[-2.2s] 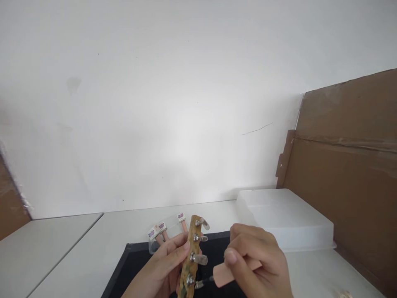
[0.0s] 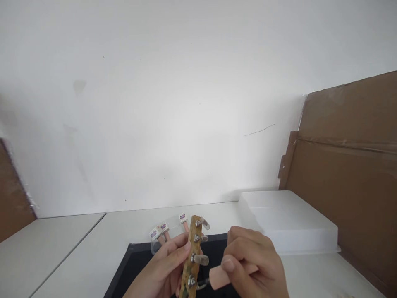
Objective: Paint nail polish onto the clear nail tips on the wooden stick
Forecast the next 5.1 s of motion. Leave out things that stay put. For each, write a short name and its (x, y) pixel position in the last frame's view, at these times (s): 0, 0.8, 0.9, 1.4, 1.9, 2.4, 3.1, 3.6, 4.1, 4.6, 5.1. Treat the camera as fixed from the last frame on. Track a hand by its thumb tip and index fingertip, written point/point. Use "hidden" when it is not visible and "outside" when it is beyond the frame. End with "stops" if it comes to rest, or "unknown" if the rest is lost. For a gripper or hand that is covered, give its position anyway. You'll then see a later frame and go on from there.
wooden stick with clear nail tips: (192, 261) (191, 261) (191, 262) (187, 265) (184, 260) (182, 253) (182, 247) (185, 241) stops
pink-capped nail polish brush: (229, 273) (232, 265) (233, 265) (226, 266) (218, 264) (217, 260) (213, 254) (207, 262) (210, 258) (211, 256) (212, 255)
left hand: (195, 239)/(204, 229) (195, 241)/(205, 232) (195, 241)/(205, 231) (187, 241)/(198, 237) (185, 241)/(195, 244) (183, 236)/(193, 236) (184, 232)/(192, 236) (186, 227)/(194, 233) (187, 229)/(195, 232) (184, 229)/(193, 231) (185, 229)/(193, 222)
right hand: (221, 250)/(227, 284) (225, 240)/(234, 278) (225, 240)/(235, 278) (220, 241)/(227, 276) (213, 245)/(217, 275) (213, 242)/(215, 268) (208, 240)/(209, 262) (203, 249)/(207, 272) (203, 242)/(212, 270) (206, 241)/(208, 266) (208, 240)/(209, 263)

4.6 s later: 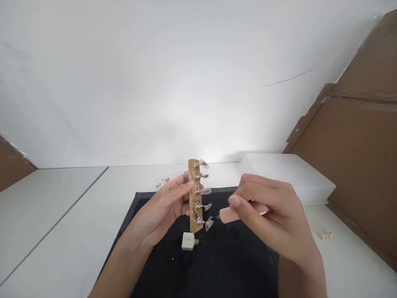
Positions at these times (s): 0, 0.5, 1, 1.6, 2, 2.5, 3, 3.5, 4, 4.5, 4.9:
wooden stick with clear nail tips: (195, 195) (197, 192) (191, 194) (188, 201) (191, 204) (186, 207) (188, 208) (188, 207) (189, 205) (192, 205) (195, 203)
pink-capped nail polish brush: (238, 212) (238, 210) (238, 209) (240, 207) (239, 206) (241, 205) (241, 205) (241, 205) (244, 206) (249, 206) (253, 204)
left hand: (194, 180)/(204, 183) (194, 180)/(203, 173) (200, 187)/(206, 179) (194, 201)/(194, 213) (197, 205)/(199, 211) (190, 196)/(198, 198) (187, 183)/(197, 187) (187, 184)/(196, 188) (185, 184)/(196, 186) (185, 182)/(197, 183) (190, 188)/(200, 181)
right hand: (231, 195)/(234, 222) (233, 193)/(234, 218) (232, 194)/(238, 219) (235, 190)/(234, 217) (234, 189)/(233, 217) (240, 187)/(237, 212) (239, 186)/(239, 212) (239, 187)/(241, 213) (243, 186)/(242, 213) (248, 185)/(250, 213) (249, 183)/(250, 211)

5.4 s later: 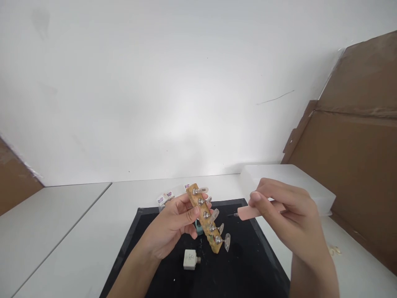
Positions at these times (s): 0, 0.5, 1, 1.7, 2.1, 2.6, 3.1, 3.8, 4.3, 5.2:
pink-capped nail polish brush: (255, 211) (258, 211) (253, 214) (247, 217) (244, 216) (245, 217) (246, 216) (243, 219) (257, 202) (259, 208)
left hand: (203, 206)/(209, 199) (201, 197)/(212, 202) (205, 194)/(213, 206) (205, 191)/(214, 196) (205, 191)/(215, 198) (203, 191)/(214, 197) (202, 192)/(212, 199) (200, 191)/(212, 199) (203, 193)/(212, 197) (208, 192)/(215, 196)
right hand: (251, 194)/(256, 219) (253, 193)/(258, 219) (249, 196)/(251, 224) (241, 200)/(248, 231) (237, 200)/(251, 230) (240, 197)/(251, 228) (240, 196)/(247, 225) (237, 198)/(246, 228) (257, 183)/(261, 209) (253, 177)/(263, 211)

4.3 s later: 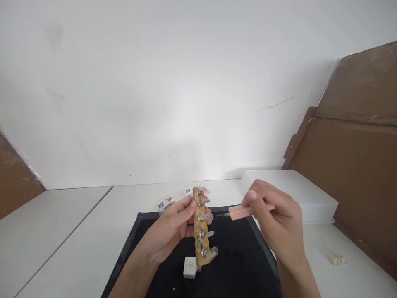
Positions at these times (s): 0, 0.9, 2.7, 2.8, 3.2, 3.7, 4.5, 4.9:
pink-capped nail polish brush: (246, 210) (247, 216) (231, 225) (231, 225) (238, 219) (229, 227) (229, 230) (235, 222)
right hand: (246, 192)/(250, 217) (242, 187)/(252, 219) (216, 202)/(233, 233) (216, 203)/(234, 232) (225, 197)/(241, 227) (215, 204)/(236, 234) (214, 211)/(233, 238) (221, 203)/(244, 230)

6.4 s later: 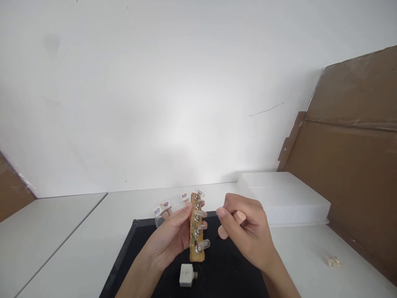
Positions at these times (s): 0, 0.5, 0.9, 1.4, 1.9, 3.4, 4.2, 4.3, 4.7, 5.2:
pink-capped nail polish brush: (230, 226) (225, 231) (222, 232) (225, 230) (237, 217) (229, 212) (230, 213) stops
left hand: (193, 201)/(204, 203) (194, 202)/(205, 205) (195, 202)/(204, 210) (198, 203)/(207, 208) (199, 206)/(207, 211) (200, 206)/(211, 210) (202, 208)/(210, 207) stops
right hand: (218, 208)/(236, 235) (213, 218)/(223, 238) (208, 218)/(224, 241) (211, 219)/(217, 238) (224, 207)/(229, 225) (226, 210)/(221, 217) (227, 212)/(227, 220) (227, 211)/(226, 219) (226, 211)/(227, 219) (230, 211)/(231, 221)

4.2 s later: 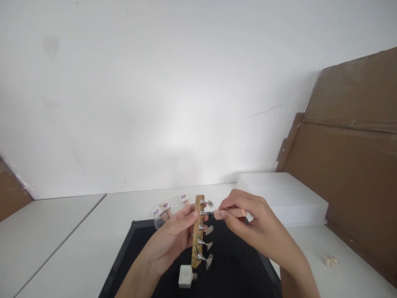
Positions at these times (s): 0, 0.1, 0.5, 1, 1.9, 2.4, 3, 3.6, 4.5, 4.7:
wooden stick with clear nail tips: (198, 230) (198, 230) (198, 231) (198, 232) (198, 239) (197, 239) (192, 240) (190, 237) (191, 236) (192, 234)
pink-capped nail polish brush: (227, 214) (227, 214) (228, 215) (230, 214) (234, 219) (236, 219) (238, 219) (237, 218) (230, 215) (226, 218)
left hand: (200, 209)/(207, 208) (200, 210)/(207, 209) (200, 214)/(207, 206) (199, 211)/(207, 207) (197, 214)/(209, 212) (197, 215)/(206, 214) (193, 209)/(205, 211) stops
right hand: (224, 213)/(223, 221) (224, 212)/(223, 219) (223, 212)/(224, 220) (227, 212)/(228, 222) (231, 213)/(232, 226) (233, 214)/(236, 230) (234, 213)/(233, 227) (230, 217)/(230, 227) (230, 216)/(228, 217) (228, 222)/(225, 219)

